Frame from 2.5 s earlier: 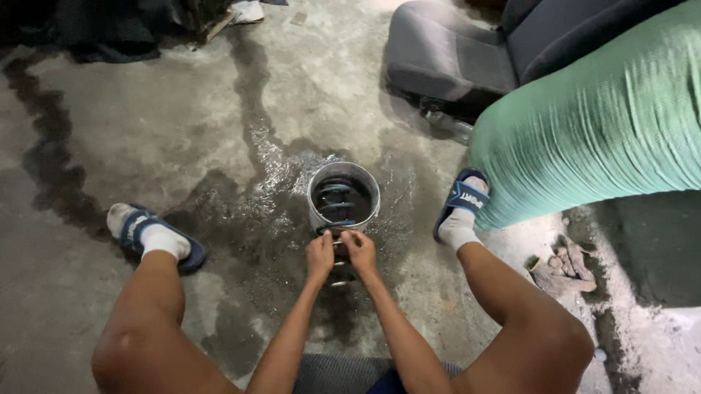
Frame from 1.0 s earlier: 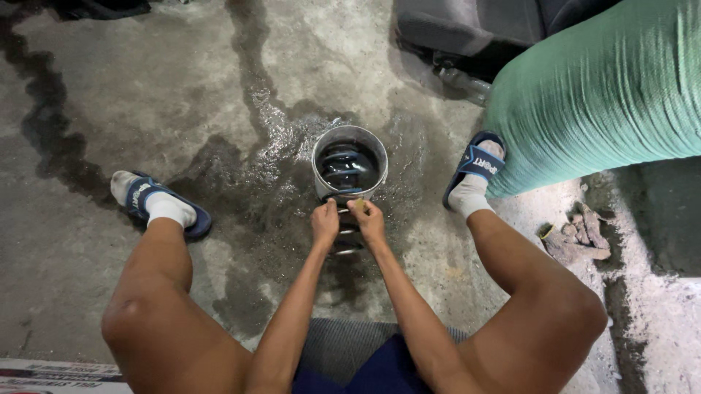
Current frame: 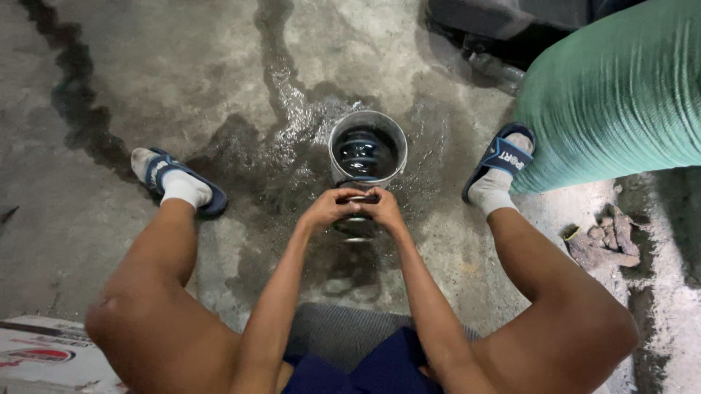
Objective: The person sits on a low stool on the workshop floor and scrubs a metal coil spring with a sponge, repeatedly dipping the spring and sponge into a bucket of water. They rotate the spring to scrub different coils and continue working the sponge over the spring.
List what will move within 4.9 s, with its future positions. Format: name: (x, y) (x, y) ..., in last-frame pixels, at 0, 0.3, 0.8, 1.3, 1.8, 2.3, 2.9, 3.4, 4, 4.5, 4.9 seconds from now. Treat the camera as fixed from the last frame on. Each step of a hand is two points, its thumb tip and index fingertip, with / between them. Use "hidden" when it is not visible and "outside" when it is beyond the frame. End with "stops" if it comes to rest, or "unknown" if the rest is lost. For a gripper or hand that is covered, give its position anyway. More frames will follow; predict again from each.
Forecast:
metal coil spring: (357, 186) (358, 185) (357, 185) (356, 183) (357, 185) (357, 184) (361, 183) (358, 181) (365, 213) (360, 205) (360, 189)
left hand: (368, 205)/(373, 192) (365, 198)/(372, 190) (366, 197)/(363, 192) (362, 205)/(370, 193) (365, 203)/(366, 199) (364, 202)/(367, 198) (367, 201)/(369, 194) (373, 200)/(367, 197) (417, 154)/(403, 155) (421, 171)/(398, 167) (370, 169)/(367, 168)
right hand: (343, 198)/(354, 190) (358, 191)/(350, 184) (359, 190)/(352, 184) (362, 191)/(358, 185) (361, 192)/(357, 188) (362, 194)/(354, 186) (365, 191)/(359, 186) (367, 184)/(360, 181) (365, 189)/(358, 186) (360, 188)/(357, 186) (357, 185)/(356, 184)

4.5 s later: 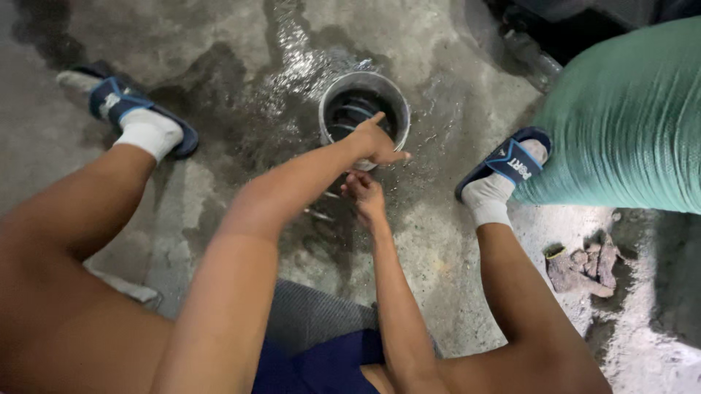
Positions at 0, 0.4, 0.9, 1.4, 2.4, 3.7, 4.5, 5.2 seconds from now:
metal coil spring: (340, 182) (341, 165) (337, 155) (339, 157) (331, 186) (335, 153) (338, 157) (344, 162)
small yellow-brown sponge: hidden hidden hidden (344, 171) (395, 143) hidden hidden (391, 122)
left hand: (415, 158)/(392, 146) (358, 145)/(356, 142) (338, 174)/(347, 164) (346, 179)/(354, 176) (389, 153)/(394, 122) (326, 145)/(344, 161) (322, 153)/(340, 166) (307, 146)/(308, 150)
right hand: (344, 163)/(341, 159) (340, 160)/(340, 157) (341, 160)/(340, 157) (343, 162)/(339, 158) (400, 140)/(398, 132) (392, 150)/(391, 142) (389, 150)/(384, 143) (402, 111)/(401, 110)

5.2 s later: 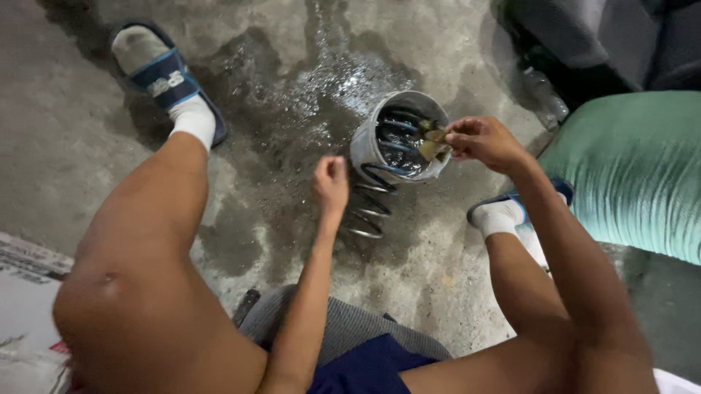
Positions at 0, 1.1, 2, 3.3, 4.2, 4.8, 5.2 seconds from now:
small yellow-brown sponge: (434, 144) (442, 143) (447, 145) (473, 139) (470, 137) (459, 149) (439, 126)
left hand: (350, 156)/(346, 159) (402, 138)/(407, 145) (418, 151)/(426, 128) (420, 166)/(408, 151) (407, 162)/(404, 157) (416, 151)/(430, 138) (414, 151)/(424, 132)
right hand: (448, 136)/(445, 134) (449, 143)/(446, 124) (443, 137)/(440, 128) (468, 128)/(467, 115) (465, 126)/(462, 115) (454, 139)/(453, 124) (443, 113)/(428, 116)

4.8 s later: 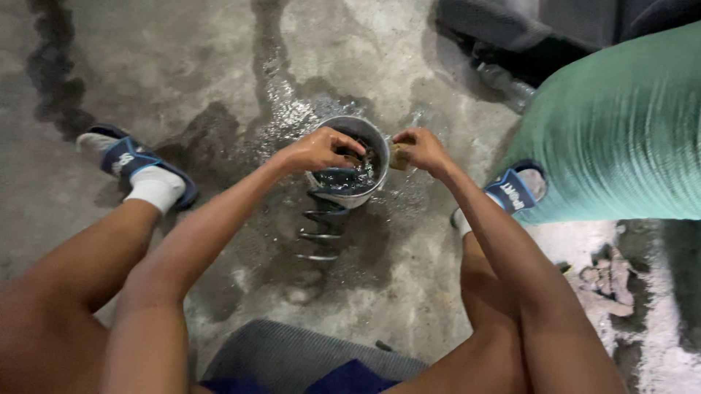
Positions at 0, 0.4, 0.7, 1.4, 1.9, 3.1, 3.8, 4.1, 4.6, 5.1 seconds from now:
small yellow-brown sponge: (400, 156) (368, 140) (360, 152) (355, 153) (361, 158) (373, 165) (374, 171) (357, 195) (328, 237) (348, 238)
left hand: (352, 168)/(364, 153) (349, 169)/(358, 149) (355, 175)/(366, 145) (355, 168)/(364, 144) (360, 169)/(362, 141) (370, 165)/(373, 147) (313, 217)/(324, 234) (317, 221)/(319, 241) (323, 226)/(327, 237) (322, 225)/(325, 244)
right hand: (390, 148)/(387, 135) (363, 127)/(358, 134) (365, 144)/(360, 143) (362, 163)/(356, 146) (364, 166)/(358, 145) (369, 168)/(373, 156) (373, 178)/(369, 166) (355, 228)/(343, 217) (343, 246)/(332, 228) (346, 225)/(339, 223)

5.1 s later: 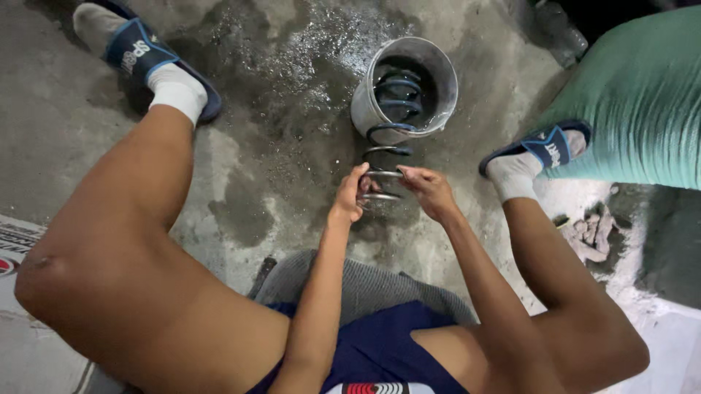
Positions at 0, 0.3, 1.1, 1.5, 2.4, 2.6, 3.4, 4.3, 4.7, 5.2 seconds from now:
metal coil spring: (390, 135) (392, 136) (392, 134) (390, 131) (402, 139) (399, 136) (401, 122) (403, 120) (406, 122) (408, 125)
small yellow-brown sponge: (401, 175) (377, 176) (383, 176) (402, 176) (403, 174) (406, 170) hidden (396, 155) (382, 149) (389, 166)
left hand: (366, 158)/(367, 178) (369, 161)/(377, 176) (367, 156)/(374, 172) (361, 152)/(367, 170) (360, 162)/(377, 165) (367, 166)/(378, 174) (371, 152)/(387, 160) (386, 149)/(403, 140) (377, 157)/(375, 146) (385, 167)/(383, 166)
right hand: (402, 162)/(391, 159) (379, 170)/(375, 161) (386, 170)/(381, 161) (397, 162)/(392, 158) (398, 158)/(393, 156) (401, 153)/(396, 152) (399, 181)/(396, 167) (405, 150)/(402, 147) (410, 124)/(400, 128) (420, 110)/(409, 120)

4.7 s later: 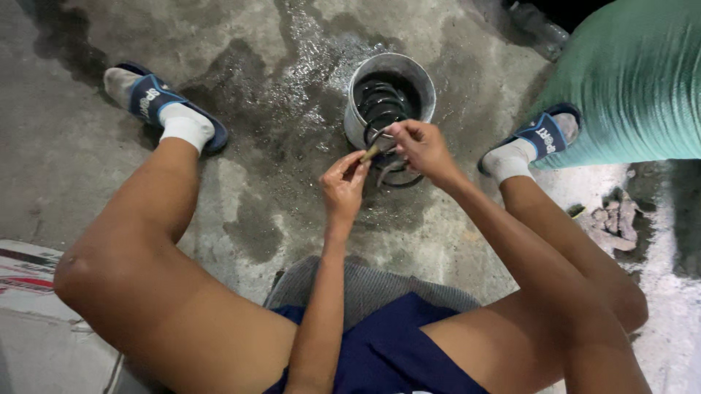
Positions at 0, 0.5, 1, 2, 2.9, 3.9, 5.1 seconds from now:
metal coil spring: (387, 126) (387, 127) (388, 123) (378, 110) (384, 112) (390, 117) (381, 118)
small yellow-brown sponge: (370, 154) (381, 170) (388, 159) hidden (370, 135) hidden (370, 145)
left hand: (367, 162)/(364, 152) (376, 171)/(375, 171) (383, 163)/(382, 162) (366, 131)/(372, 139) (364, 130)/(365, 154) (380, 129)/(376, 150) (373, 140)/(373, 168)
right hand: (393, 128)/(386, 133) (398, 114)/(392, 125) (426, 119)/(411, 129) (413, 106)/(408, 136) (412, 101)/(408, 134) (416, 107)/(407, 138) (405, 119)/(405, 149)

